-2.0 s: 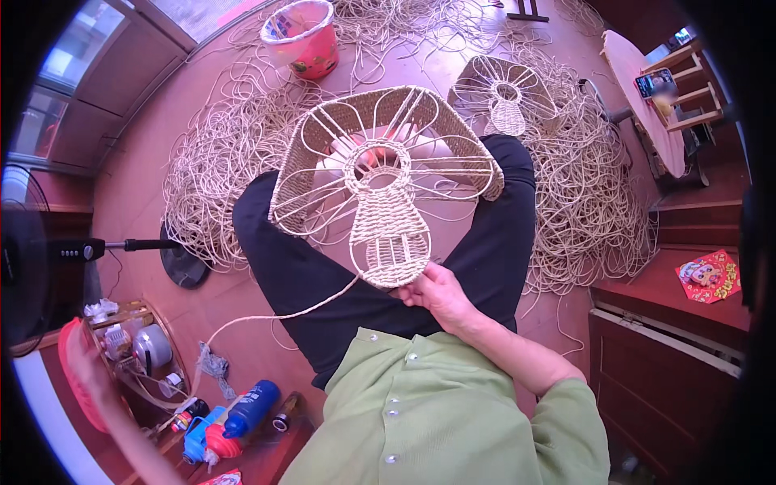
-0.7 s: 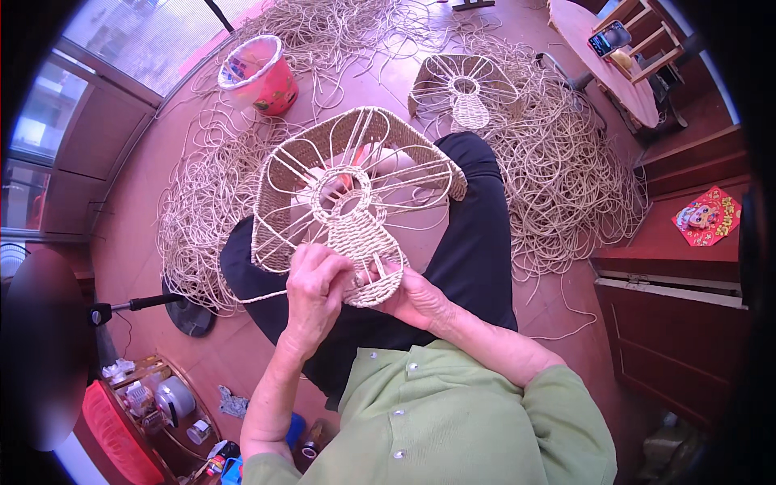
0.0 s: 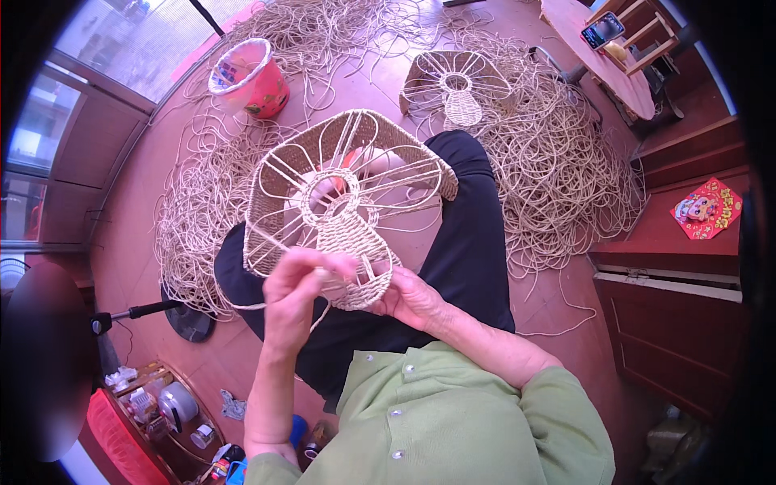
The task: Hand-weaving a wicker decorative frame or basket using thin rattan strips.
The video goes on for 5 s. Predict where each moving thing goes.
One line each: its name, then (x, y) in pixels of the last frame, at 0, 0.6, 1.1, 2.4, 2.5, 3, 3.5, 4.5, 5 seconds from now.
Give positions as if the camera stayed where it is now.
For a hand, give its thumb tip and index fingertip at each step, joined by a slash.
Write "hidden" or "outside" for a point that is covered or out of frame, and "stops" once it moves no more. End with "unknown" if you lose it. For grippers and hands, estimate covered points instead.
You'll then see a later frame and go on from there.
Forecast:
rattan weaving strand: (249, 307) (229, 294) (232, 289) (523, 227) (538, 239) (456, 233) (443, 229) (465, 227) (559, 250)
left hand: (340, 287)/(338, 275) (361, 272)/(362, 272) (364, 280)/(379, 244) (400, 333)/(406, 322) (343, 310)/(360, 305) (357, 304)/(375, 296) (364, 293)/(386, 274) (336, 296)/(360, 272) (333, 281)/(363, 258)
right hand: (383, 263)/(361, 266) (380, 267)/(360, 265) (377, 268)/(360, 266) (658, 183)/(658, 181) (664, 188)/(665, 184) (439, 277)/(457, 270) (424, 269)/(439, 262) (395, 257)/(397, 266) (717, 234)/(708, 250)

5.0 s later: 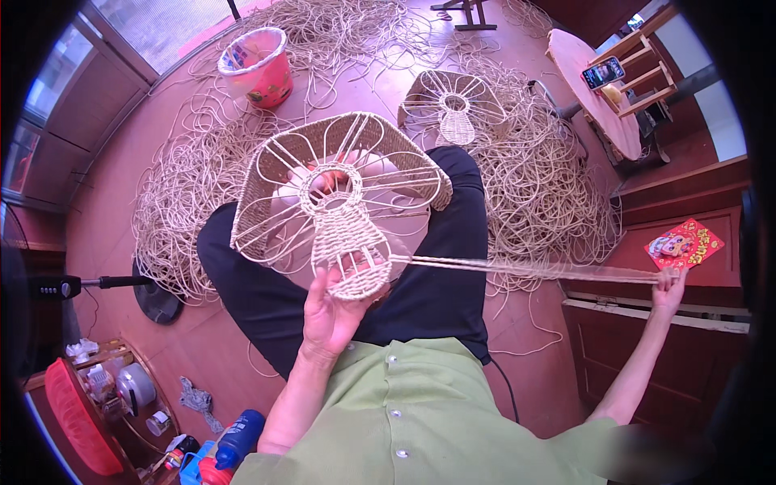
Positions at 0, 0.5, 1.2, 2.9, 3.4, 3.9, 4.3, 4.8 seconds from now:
woven wicker basket frame: (338, 200) (331, 206) (332, 207) (331, 207) (335, 203) (333, 204) (330, 205) (319, 205)
rattan weaving strand: (531, 269) (510, 252) (403, 268) (564, 292) (383, 199) (388, 196) (382, 190) (290, 298)
left hand: (319, 271)/(350, 252) (335, 287)/(354, 264) (330, 286)/(352, 266) (339, 283)/(362, 252) (338, 277)/(362, 256) (338, 279)/(359, 268) (323, 280)/(340, 264) (229, 317)/(231, 314)
right hand: (688, 262)/(678, 276) (599, 201)/(607, 191) (417, 275)/(414, 250) (715, 289)/(715, 275) (389, 255)/(377, 243) (365, 271)/(357, 261) (336, 278)/(329, 266) (363, 261)/(354, 246)

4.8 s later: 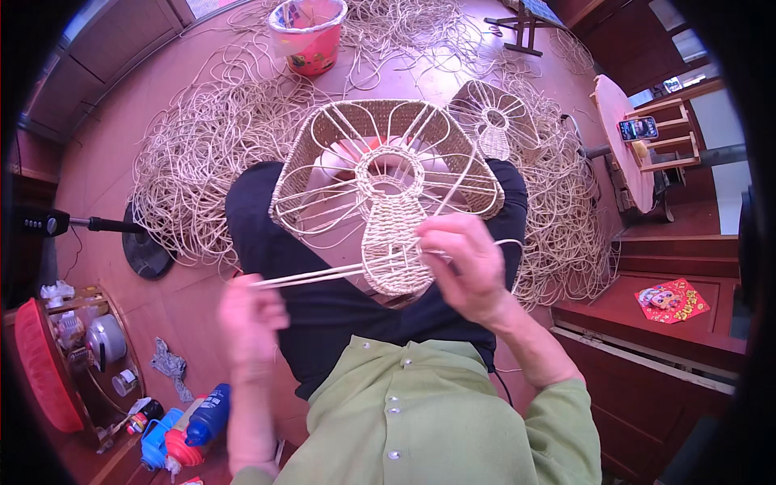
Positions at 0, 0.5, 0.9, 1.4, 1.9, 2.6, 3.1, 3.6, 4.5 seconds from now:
rattan weaving strand: (313, 278) (298, 336) (344, 289) (333, 287) (297, 245) (299, 245) (300, 245) (217, 382) (286, 277)
left hand: (239, 287)/(242, 285) (175, 278)/(169, 256) (334, 297)/(339, 305) (317, 296)/(315, 295) (358, 277)/(350, 269) (356, 278)/(340, 258) (335, 282)/(325, 265) (62, 408)/(60, 400) (367, 279)/(374, 271)
right hand: (424, 257)/(426, 240) (433, 281)/(443, 252) (396, 306)/(413, 260) (388, 309)/(392, 271) (377, 273)/(384, 266) (394, 293)/(388, 277) (368, 301)/(378, 285) (407, 304)/(419, 291) (381, 270)/(364, 261)

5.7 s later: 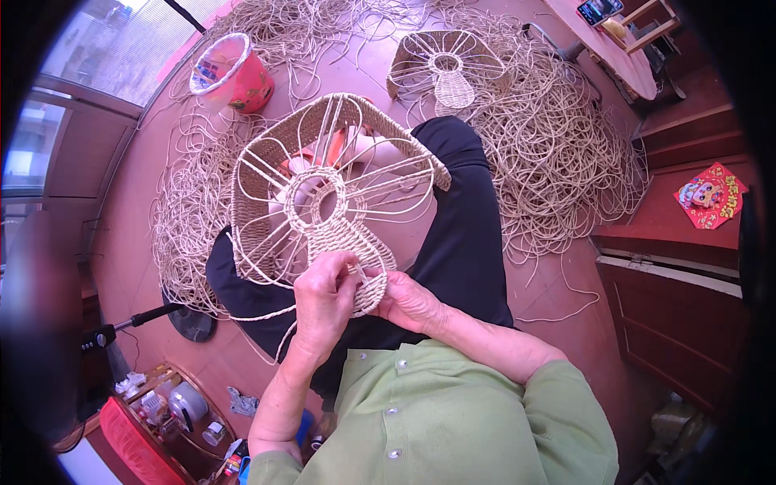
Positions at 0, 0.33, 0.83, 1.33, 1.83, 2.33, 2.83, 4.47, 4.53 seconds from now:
woven wicker basket frame: (327, 204) (328, 201) (328, 207) (318, 216) (322, 212) (328, 206) stops
rattan weaving strand: (269, 316) (273, 313) (277, 304) (508, 250) (414, 256) (408, 256) (479, 263) (448, 202) (440, 201)
left hand: (354, 275)/(354, 259) (359, 271)/(358, 255) (458, 312)/(465, 286) (310, 296)/(343, 287) (317, 293)/(346, 284) (366, 263)/(400, 256) (368, 264)/(364, 249) (353, 273)/(365, 260) (352, 274)/(362, 260)
right hand: (378, 272)/(356, 274) (379, 268)/(357, 272) (409, 266)/(400, 265) (602, 179)/(593, 162) (429, 254)/(441, 249) (422, 255)/(429, 249) (386, 268)/(386, 262) (377, 284)/(366, 273) (368, 281)/(352, 272)

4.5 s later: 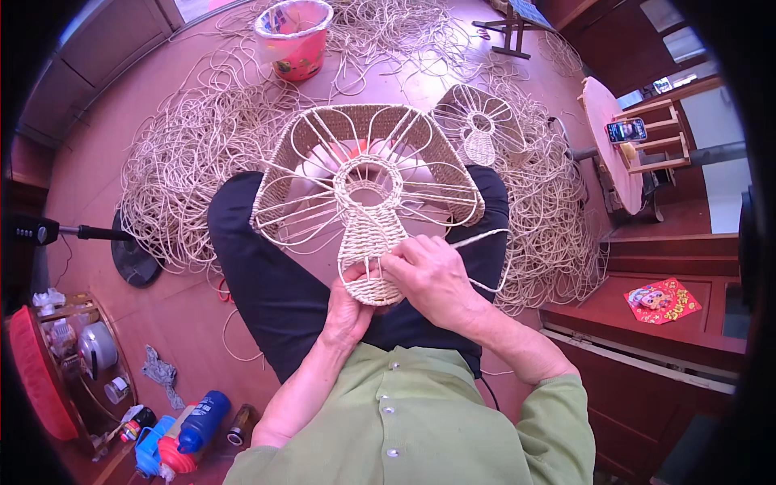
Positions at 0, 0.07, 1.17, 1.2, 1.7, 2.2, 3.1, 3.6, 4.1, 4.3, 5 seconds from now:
rattan weaving strand: (487, 234) (486, 231) (218, 333) (206, 343) (246, 306) (238, 266) (289, 228) (184, 354) (266, 224) (255, 238) (256, 227)
left hand: (364, 268)/(378, 260) (362, 268)/(374, 259) (86, 364)/(84, 368) (75, 371)/(73, 372) (332, 311)/(328, 287) (332, 282)/(330, 280) (318, 280)/(312, 264) unknown
right hand: (397, 283)/(392, 270) (393, 278)/(384, 264) (417, 318)/(417, 307) (421, 310)/(423, 297) (384, 315)/(386, 265) (350, 297)/(350, 271) (359, 313)/(361, 283) (332, 310)/(330, 278) (433, 184)/(422, 198) (417, 233)/(408, 222) (378, 266)/(375, 256)

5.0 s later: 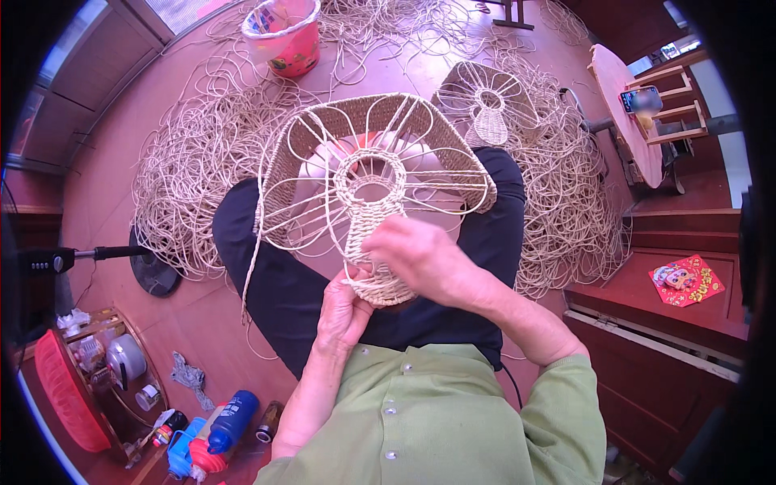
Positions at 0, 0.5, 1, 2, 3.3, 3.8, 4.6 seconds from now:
woven wicker basket frame: (371, 194) (371, 193) (371, 191) (378, 194) (390, 191) stops
rattan weaving strand: (258, 236) (330, 257) (329, 257) (434, 275) (351, 228) (347, 216) (349, 218)
left hand: (357, 270)/(364, 255) (361, 259)/(381, 246) (360, 260)/(380, 247) (318, 286)/(340, 272) (67, 269)/(76, 272) (63, 259)/(71, 262) (66, 261)/(70, 270)
right hand: (384, 265)/(380, 256) (391, 270)/(384, 258) (405, 282)/(402, 270) (465, 289)/(476, 277) (479, 214)/(489, 239) (457, 216)/(478, 233) (464, 220)/(481, 236)

